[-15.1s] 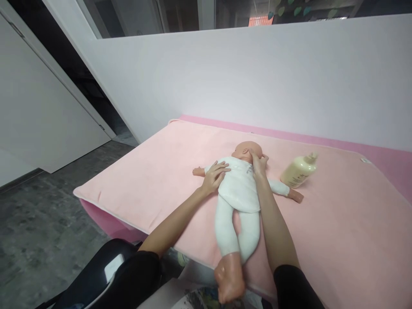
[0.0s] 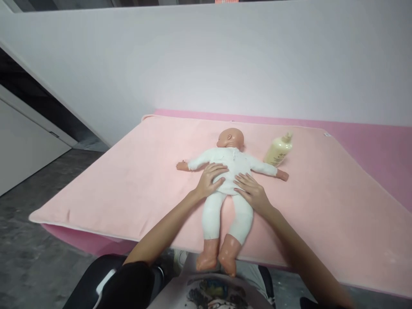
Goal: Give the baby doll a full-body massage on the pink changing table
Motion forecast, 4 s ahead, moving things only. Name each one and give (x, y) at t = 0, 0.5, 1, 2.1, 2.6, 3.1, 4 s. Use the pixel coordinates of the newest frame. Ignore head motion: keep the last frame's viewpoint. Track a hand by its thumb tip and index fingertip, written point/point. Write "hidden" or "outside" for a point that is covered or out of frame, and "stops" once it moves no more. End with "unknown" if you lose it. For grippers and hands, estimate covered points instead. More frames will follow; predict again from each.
left hand: (226, 178)/(231, 172) (228, 180)/(229, 173) (226, 177)/(226, 176) (219, 164)/(222, 160) (227, 167)/(227, 169) (229, 172)/(228, 174) (227, 160)/(230, 157)
right hand: (237, 190)/(232, 182) (236, 191)/(231, 183) (244, 168)/(240, 163) (236, 168)/(234, 167) (236, 168)/(233, 168) (238, 165)/(237, 156) (237, 160)/(235, 161)

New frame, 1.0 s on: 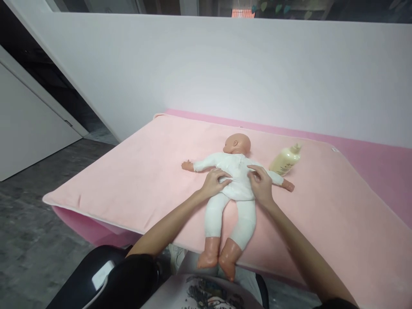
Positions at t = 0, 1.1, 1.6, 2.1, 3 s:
left hand: (232, 180)/(231, 179) (227, 167)/(229, 163) (233, 170)/(232, 173) (235, 176)/(234, 177) (234, 164)/(237, 161)
right hand: (251, 173)/(247, 168) (242, 173)/(240, 172) (242, 173)/(239, 172) (244, 170)/(244, 161) (244, 165)/(242, 166)

